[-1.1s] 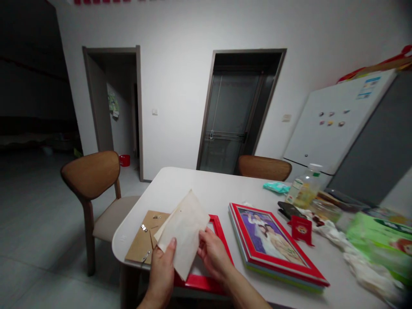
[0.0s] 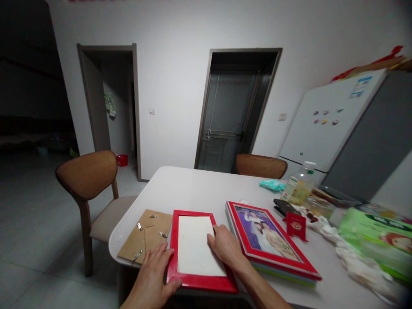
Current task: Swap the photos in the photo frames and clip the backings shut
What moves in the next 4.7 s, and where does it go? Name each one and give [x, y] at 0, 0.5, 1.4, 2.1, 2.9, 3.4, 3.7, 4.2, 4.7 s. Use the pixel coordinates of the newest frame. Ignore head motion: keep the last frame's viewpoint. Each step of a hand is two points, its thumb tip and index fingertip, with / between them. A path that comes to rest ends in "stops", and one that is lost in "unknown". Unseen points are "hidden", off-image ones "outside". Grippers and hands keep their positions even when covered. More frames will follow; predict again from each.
brown cardboard frame backing with stand: [148, 236] [148, 238] [157, 219] [199, 246] [196, 244] stops
left hand: [175, 279]/[174, 251] [142, 270]/[153, 249] [162, 248]/[168, 234] [198, 285]/[193, 258] [189, 290]/[185, 272] [189, 290]/[186, 265] [189, 288]/[186, 262] [190, 293]/[186, 273] [190, 289]/[187, 273]
right hand: [211, 234]/[213, 231] [205, 236]/[203, 236] [182, 231]/[176, 223] [220, 253]/[208, 242] [211, 284]/[203, 251] [210, 240]/[205, 241] [210, 235]/[203, 235] [212, 241]/[208, 244] [212, 240]/[209, 243]

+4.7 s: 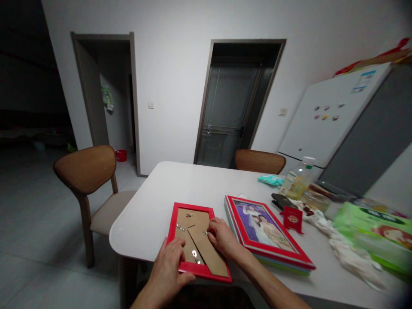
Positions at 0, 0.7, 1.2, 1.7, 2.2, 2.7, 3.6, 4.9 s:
left hand: [190, 279]/[187, 264] [190, 277]/[187, 263] [189, 279]/[187, 262] [192, 284]/[188, 267] [189, 289]/[186, 270] [191, 290]/[189, 270] [191, 281]/[189, 269] [191, 278]/[189, 267]
right hand: [211, 233]/[208, 236] [203, 227]/[200, 228] [180, 228]/[178, 235] [189, 213]/[186, 215] [189, 218]/[184, 219] [189, 214]/[187, 208] [216, 234]/[212, 238] [196, 259]/[190, 264]

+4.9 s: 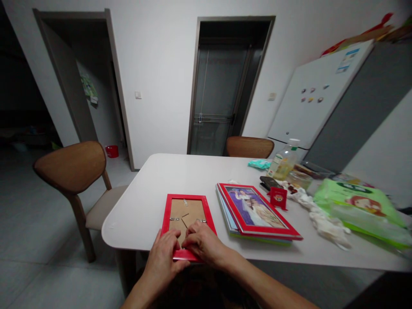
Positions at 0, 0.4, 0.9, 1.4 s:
red picture frame: [187, 226] [188, 224] [219, 203] [259, 176]
right hand: [187, 244]/[183, 249] [191, 254]/[187, 255] [219, 227]/[214, 218] [272, 193]/[267, 195]

